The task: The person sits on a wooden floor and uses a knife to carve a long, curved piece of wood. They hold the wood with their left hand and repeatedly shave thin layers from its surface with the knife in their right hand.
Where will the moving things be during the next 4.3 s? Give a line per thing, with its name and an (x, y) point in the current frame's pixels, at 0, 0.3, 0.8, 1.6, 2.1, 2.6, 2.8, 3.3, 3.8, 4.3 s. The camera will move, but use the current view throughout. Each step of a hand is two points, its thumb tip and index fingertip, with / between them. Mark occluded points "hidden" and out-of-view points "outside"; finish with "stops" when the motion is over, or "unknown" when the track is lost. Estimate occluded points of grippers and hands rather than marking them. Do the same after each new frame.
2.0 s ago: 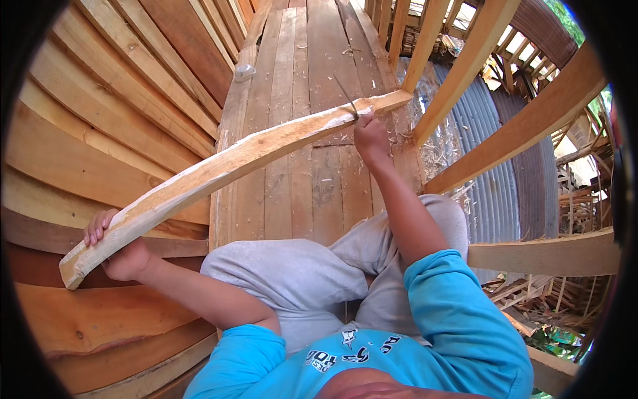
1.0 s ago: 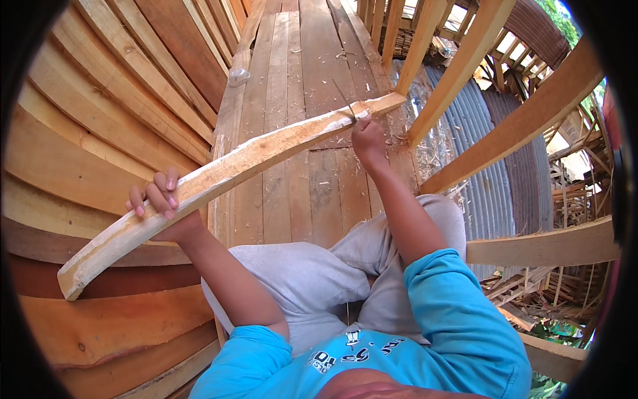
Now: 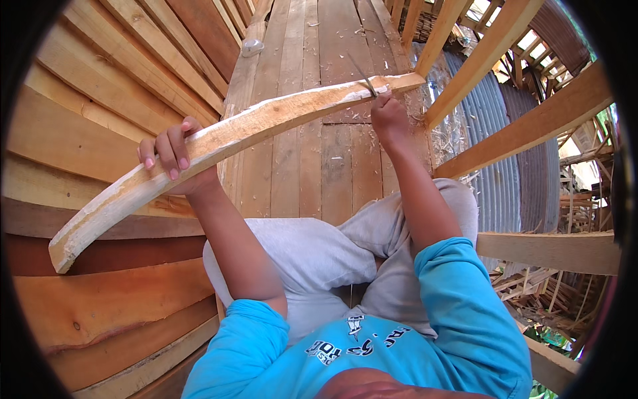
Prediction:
long curved piece of wood: (244, 128) (247, 131) (255, 130) (266, 128) (270, 126) (261, 130) (267, 122) stops
left hand: (139, 147)/(152, 173) (138, 153)/(158, 178) (182, 124)/(207, 142) (137, 168)/(159, 188) (177, 134)/(199, 163) (176, 133)/(196, 163) (197, 118)/(219, 139) (208, 113)/(225, 125) (201, 119)/(216, 124) (189, 120)/(197, 137)

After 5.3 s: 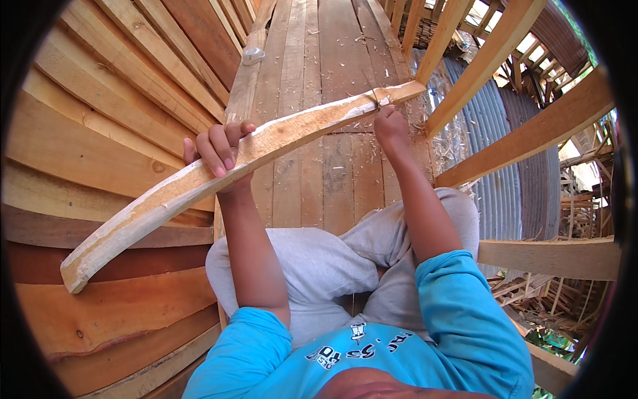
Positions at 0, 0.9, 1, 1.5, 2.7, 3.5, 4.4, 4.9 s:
long curved piece of wood: (259, 146) (264, 144) (264, 144) (262, 146) (274, 138) (257, 149) stops
left hand: (192, 136)/(210, 169) (188, 137)/(208, 168) (192, 131)/(205, 151) (187, 134)/(210, 183) (187, 138)/(211, 179) (157, 153)/(185, 199) (187, 137)/(216, 173) (203, 128)/(229, 151)

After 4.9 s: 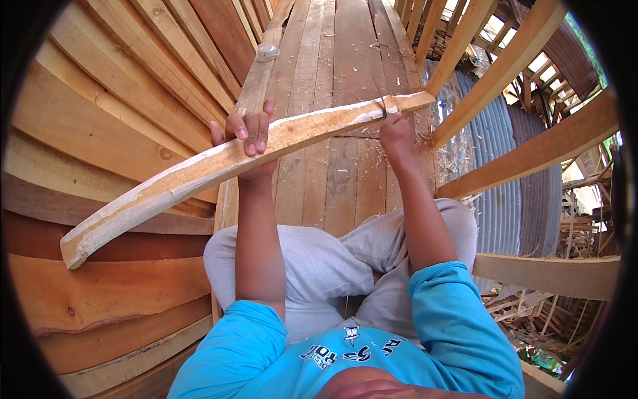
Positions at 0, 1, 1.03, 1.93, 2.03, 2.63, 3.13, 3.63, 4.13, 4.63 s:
long curved piece of wood: (267, 143) (275, 139) (275, 137) (274, 139) (276, 137) (275, 138) (279, 136) (274, 138) (270, 140) (278, 137)
left hand: (215, 117)/(239, 141) (219, 117)/(233, 115) (218, 117)/(233, 116) (184, 135)/(190, 148) (211, 125)/(224, 138) (166, 142)/(178, 158) (202, 128)/(220, 173) (213, 120)/(231, 161) (204, 123)/(226, 156) (218, 116)/(234, 139)

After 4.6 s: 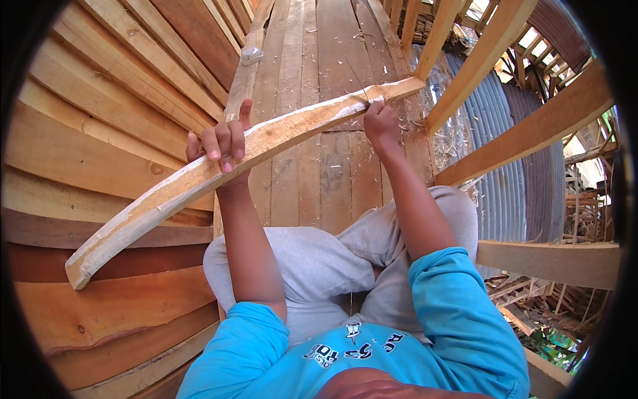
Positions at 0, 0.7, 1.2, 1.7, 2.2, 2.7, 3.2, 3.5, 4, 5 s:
long curved piece of wood: (257, 143) (257, 142) (260, 142) (257, 143) (251, 146) (249, 148) (248, 148) (244, 153) (236, 163) (263, 137)
carving knife: (365, 93) (366, 92) (369, 95) (371, 94) (370, 93) (372, 94) (356, 97) (379, 92) (361, 106) (397, 88)
left hand: (197, 129)/(213, 151) (168, 142)/(197, 177) (167, 149)/(197, 175) (168, 153)/(195, 175) (147, 177)/(173, 205) (133, 183)/(157, 207) (135, 181)/(158, 203) (135, 183)/(160, 201) (138, 183)/(162, 203) (249, 170)/(241, 142)
right hand: (380, 100)/(375, 117) (381, 100)/(376, 115) (386, 101)/(385, 119) (386, 103)/(383, 120) (389, 102)/(387, 119) (388, 103)/(386, 119) (387, 101)/(386, 119) (389, 104)/(389, 121) (389, 105)/(389, 120) (402, 95)/(406, 104)

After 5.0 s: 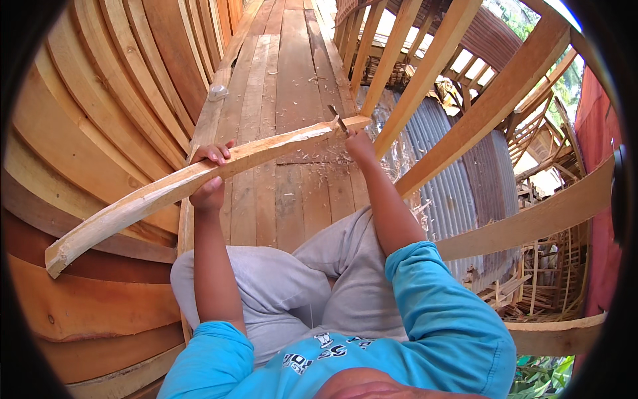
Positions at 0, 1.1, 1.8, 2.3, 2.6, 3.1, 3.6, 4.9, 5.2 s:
long curved piece of wood: (225, 164) (227, 161) (206, 167) (258, 138) stops
carving knife: (341, 123) (327, 134) (303, 133) (315, 131) (317, 126) (327, 120) (330, 118) (333, 116) (334, 114)
left hand: (217, 183)/(212, 159) (210, 167)/(200, 144) (209, 158)/(194, 148) (172, 298)/(167, 284) (207, 376)/(204, 364) (240, 395)/(223, 376) (237, 396)/(219, 377) (240, 395)/(222, 379) (231, 386)/(214, 371)
right hand: (345, 129)/(349, 137) (328, 135)/(331, 141) (321, 133)/(322, 147) (323, 131)/(327, 141) (325, 129)/(331, 133) (330, 126)/(338, 127) (333, 125)/(341, 127) stops

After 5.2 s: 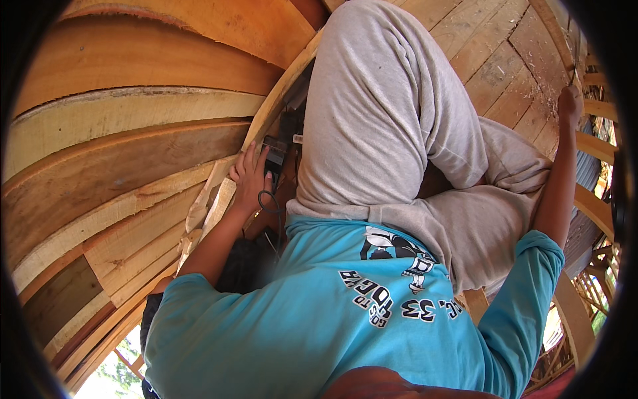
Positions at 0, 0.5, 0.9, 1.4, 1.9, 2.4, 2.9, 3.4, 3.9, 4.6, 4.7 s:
long curved piece of wood: (545, 14) (545, 14) (545, 14) (545, 14) (545, 14) outside outside (531, 3) outside (549, 17) (548, 15)
carving knife: (573, 77) (573, 77) (572, 76) (569, 73) (565, 71) (544, 47) (548, 58) (558, 69) (555, 66) (589, 111) (583, 106)
left hand: (267, 177)/(265, 150) (269, 177)/(270, 151) (247, 143)/(236, 117) (474, 113)/(484, 106) (519, 24)/outside unknown
right hand: (570, 85)/(567, 92) (568, 85)/(565, 93) (568, 84)/(565, 89) (566, 73)/(552, 86) (569, 89)/(557, 93) (569, 81)/(555, 90) (575, 92)/(561, 98) (575, 93)/(562, 101) (578, 95)/(566, 101) (583, 98)/(578, 108) (579, 93)/(575, 105)

